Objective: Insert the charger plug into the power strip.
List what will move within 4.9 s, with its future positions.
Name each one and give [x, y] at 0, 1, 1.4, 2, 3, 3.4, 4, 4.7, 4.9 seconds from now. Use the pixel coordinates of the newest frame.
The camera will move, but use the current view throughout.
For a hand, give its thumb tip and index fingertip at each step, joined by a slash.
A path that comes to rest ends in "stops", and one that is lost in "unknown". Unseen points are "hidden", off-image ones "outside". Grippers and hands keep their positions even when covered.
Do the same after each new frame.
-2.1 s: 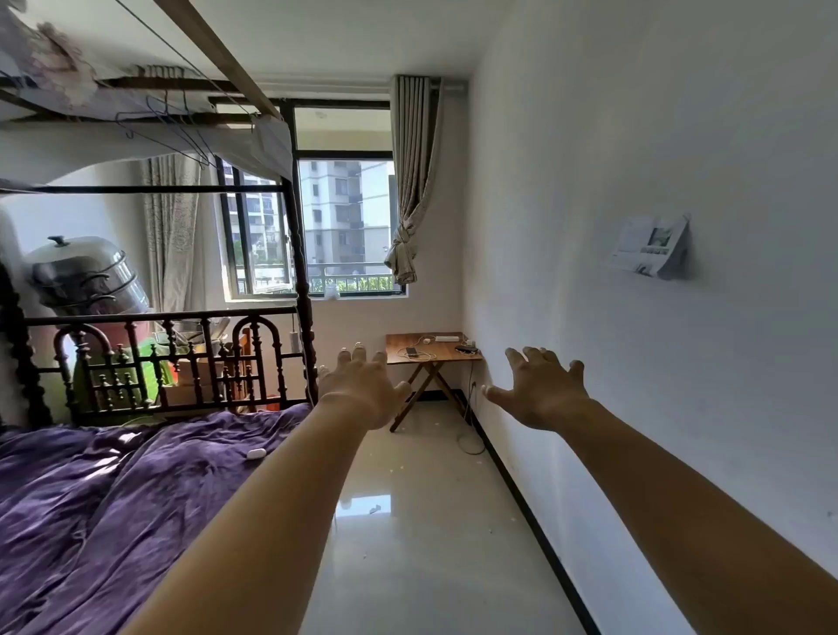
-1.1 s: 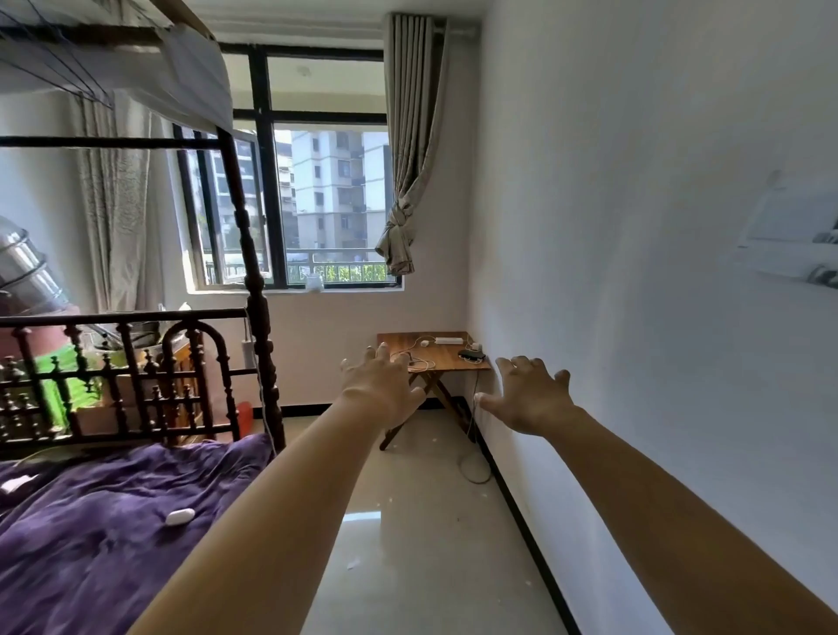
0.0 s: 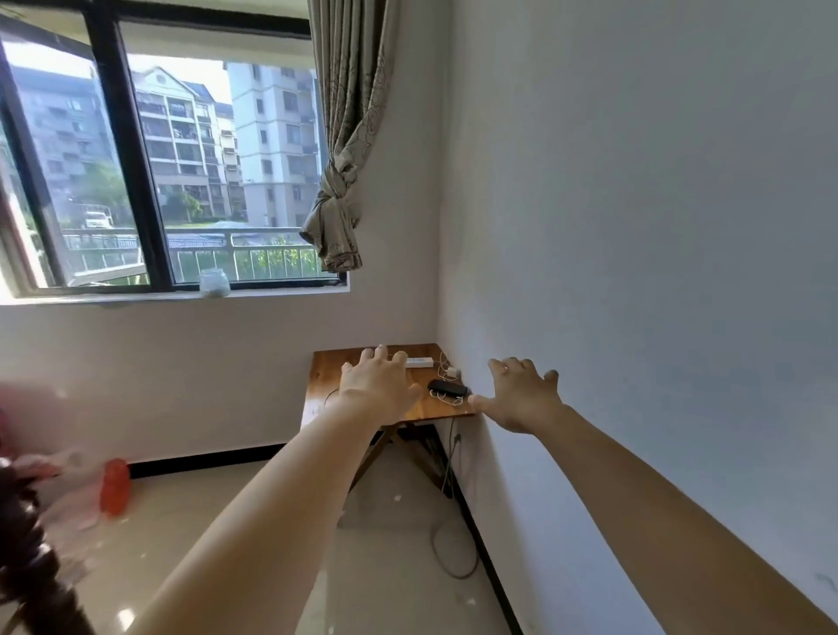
white charger plug: [453, 372] [453, 372] [453, 372] [453, 372] [426, 352] [424, 353] stops
left hand: [418, 382]/[404, 351] [430, 318]/[424, 309] [431, 323]/[427, 318] [414, 359]/[412, 356] [410, 366]/[413, 359] stops
right hand: [470, 392]/[488, 362] [451, 322]/[459, 312] [449, 329]/[454, 324] [439, 359]/[443, 358] [424, 347]/[426, 350] [423, 350]/[424, 348] stops

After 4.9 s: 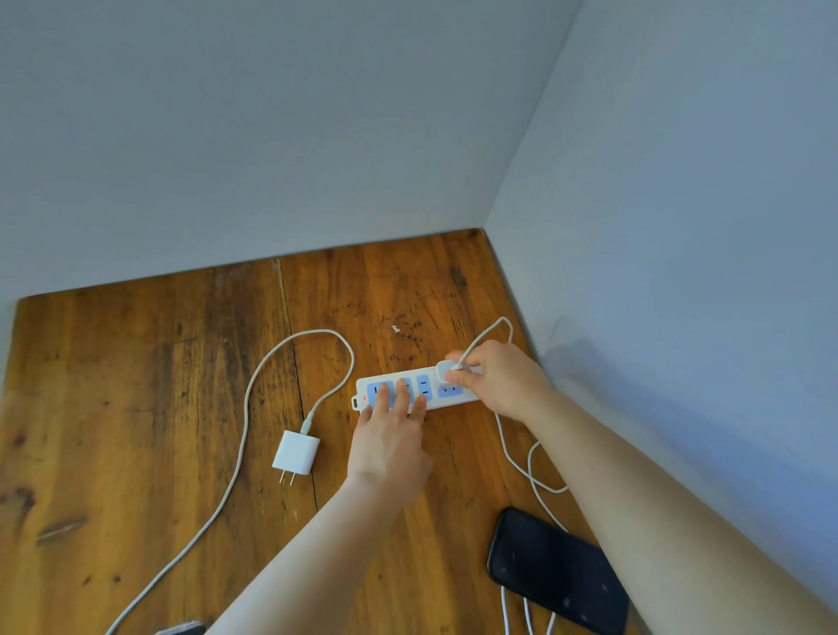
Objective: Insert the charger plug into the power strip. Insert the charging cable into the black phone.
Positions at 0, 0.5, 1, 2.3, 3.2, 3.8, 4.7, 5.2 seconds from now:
black phone: [558, 572] [558, 572] [558, 572] [525, 546] [421, 600] [408, 575] outside outside
thin white charging cable: [532, 477] [532, 477] [532, 477] [591, 572] [570, 542] [587, 567] outside outside
left hand: [424, 441]/[421, 384] [426, 450]/[422, 388] [480, 621]/[465, 550] [524, 606]/[482, 520] outside/[398, 546] [442, 583]/[323, 607] outside outside
right hand: [447, 370]/[448, 350] [463, 382]/[475, 365] [617, 609]/[608, 604] outside/[607, 608] [515, 601]/[510, 588] [560, 621]/[542, 627] outside outside

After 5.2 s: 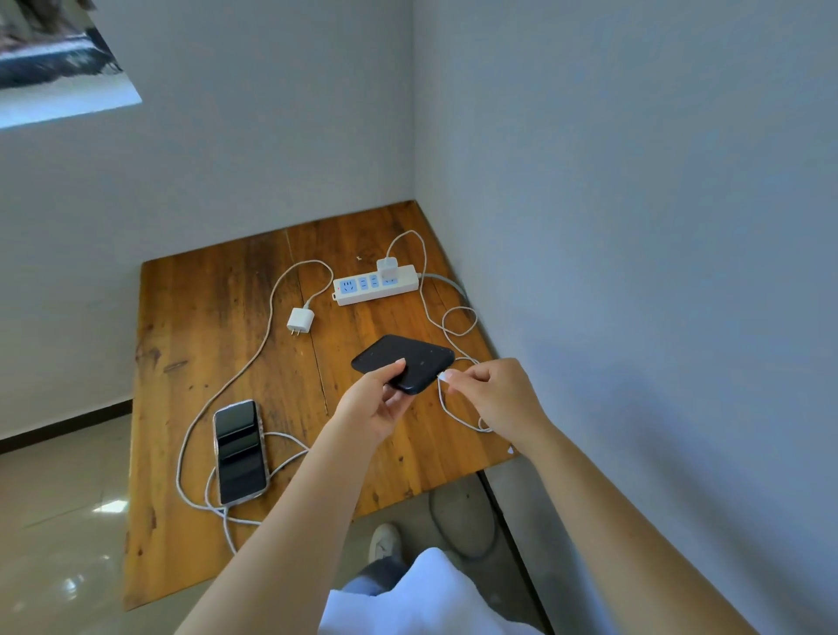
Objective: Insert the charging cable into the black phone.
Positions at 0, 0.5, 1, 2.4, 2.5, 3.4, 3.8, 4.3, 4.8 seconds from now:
black phone: [403, 363] [412, 359] [420, 341] [428, 342] [429, 341] [429, 344] [432, 338] [434, 343] [428, 358]
thin white charging cable: [454, 343] [453, 337] [458, 334] [464, 337] [465, 337] [464, 337] [464, 335] [460, 346] [466, 358]
left hand: [412, 367]/[400, 370] [421, 365]/[405, 364] [423, 346]/[413, 350] [412, 349]/[413, 347] [412, 349]/[413, 347] [412, 353]/[412, 348] [415, 349]/[413, 346] [422, 363]/[420, 364] [416, 382]/[404, 383]
right hand: [445, 366]/[448, 398] [455, 366]/[457, 393] [459, 377]/[457, 390] [458, 393]/[461, 416] [458, 393]/[461, 418] [459, 399]/[456, 408] [462, 394]/[458, 406] [466, 399]/[459, 404] [457, 415]/[454, 413]

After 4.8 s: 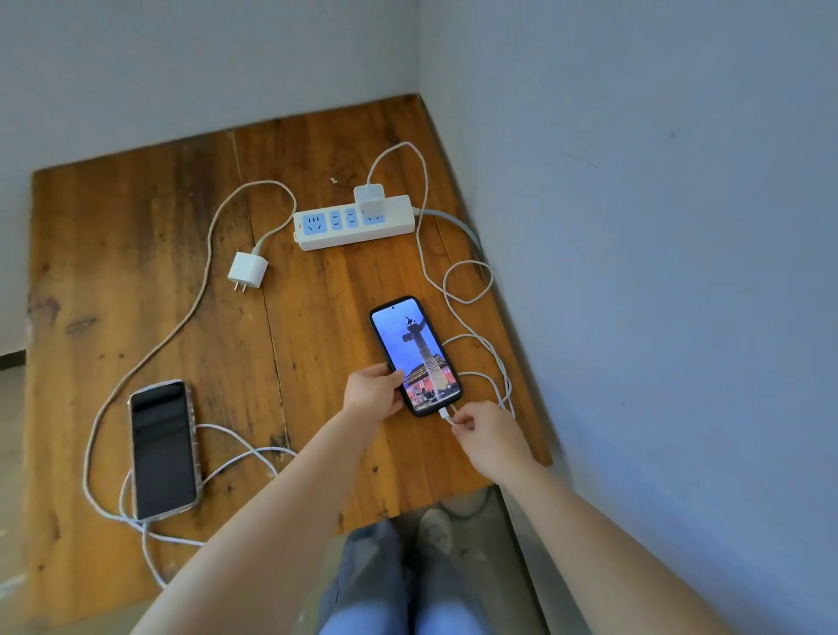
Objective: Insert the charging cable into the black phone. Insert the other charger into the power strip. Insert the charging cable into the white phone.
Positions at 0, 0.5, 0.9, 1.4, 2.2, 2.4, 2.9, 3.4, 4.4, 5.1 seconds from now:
white charger plug: [247, 270] [247, 270] [247, 270] [237, 262] [309, 197] [315, 207] [306, 207] [305, 210] [313, 210] [313, 210]
left hand: [400, 370]/[386, 366] [323, 341]/[310, 327] [230, 304]/[211, 278] [226, 302]/[215, 272] [304, 274]/[294, 224] [302, 279]/[295, 224] [301, 283]/[297, 226] [303, 287]/[297, 229] [247, 359]/[238, 313] [104, 533]/[94, 492]
right hand: [453, 420]/[450, 414] [385, 359]/[392, 354] [277, 283]/[269, 255] [238, 272]/[228, 242] [303, 189]/[320, 201] [311, 196]/[326, 203] [283, 200]/[313, 197] [286, 195]/[305, 205] [259, 289]/[267, 274] [202, 586]/[213, 573]

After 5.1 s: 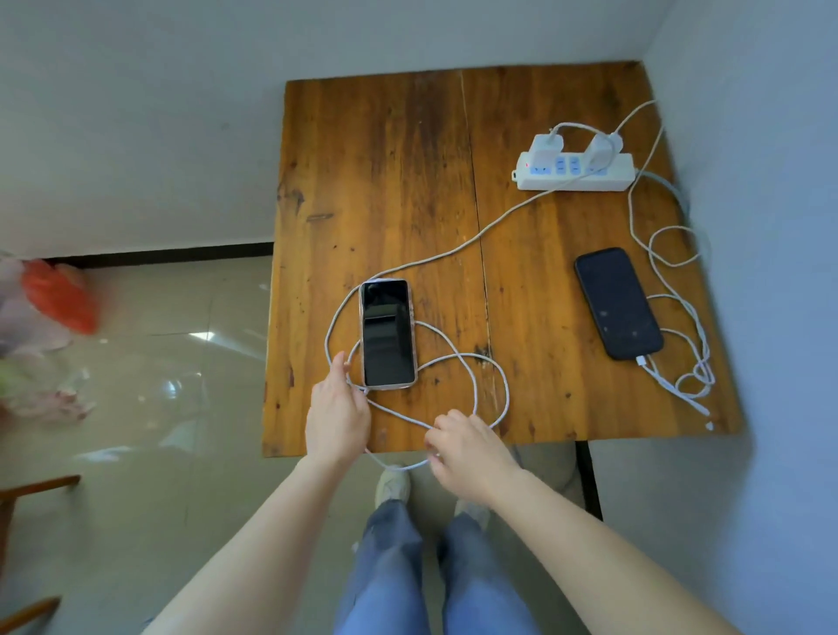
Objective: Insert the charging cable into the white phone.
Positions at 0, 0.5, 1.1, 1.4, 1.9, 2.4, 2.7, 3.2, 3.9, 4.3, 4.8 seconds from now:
white phone in clear case: [388, 334] [388, 335] [349, 326] [323, 335] [342, 329] [387, 342] [400, 338] [422, 340] [436, 327] [444, 326] [445, 332]
long white charging cable: [330, 334] [330, 334] [330, 334] [330, 334] [386, 311] [277, 344] [274, 366] [286, 376] [282, 386] [282, 381] [285, 373]
left hand: [350, 383]/[339, 350] [404, 346]/[361, 321] [337, 326]/[331, 326] [309, 338]/[307, 340] [328, 335]/[324, 341] [377, 360]/[365, 362] [396, 359]/[384, 360] [418, 366]/[401, 364] [429, 356]/[412, 351] [435, 358]/[429, 347] [426, 366]/[425, 350]
right hand: [431, 445]/[430, 440] [422, 461]/[413, 460] [415, 410]/[426, 405] [379, 365]/[393, 353] [408, 342]/[403, 357] [428, 396]/[428, 406] [450, 401]/[448, 417] [480, 400]/[479, 406] [492, 402]/[488, 419] [496, 424]/[489, 442] [491, 424]/[484, 436]

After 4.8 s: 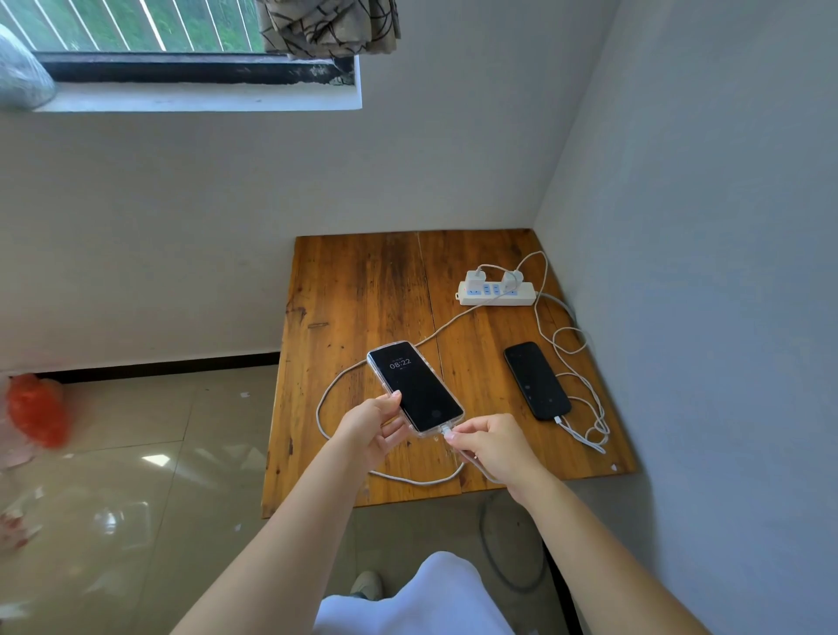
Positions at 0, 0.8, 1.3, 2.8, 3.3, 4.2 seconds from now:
white phone in clear case: [415, 388] [419, 381] [418, 380] [417, 357] [405, 351] [408, 366]
long white charging cable: [322, 398] [324, 394] [324, 392] [332, 387] [332, 374] [335, 377]
left hand: [404, 401]/[403, 396] [407, 395]/[405, 390] [406, 392]/[405, 388] [407, 369]/[409, 368] [395, 358]/[392, 359] [396, 376]/[396, 375]
right hand: [446, 431]/[442, 437] [449, 426]/[446, 431] [448, 424]/[445, 430] [455, 409]/[450, 417] [440, 400]/[438, 409] [444, 419]/[441, 417]

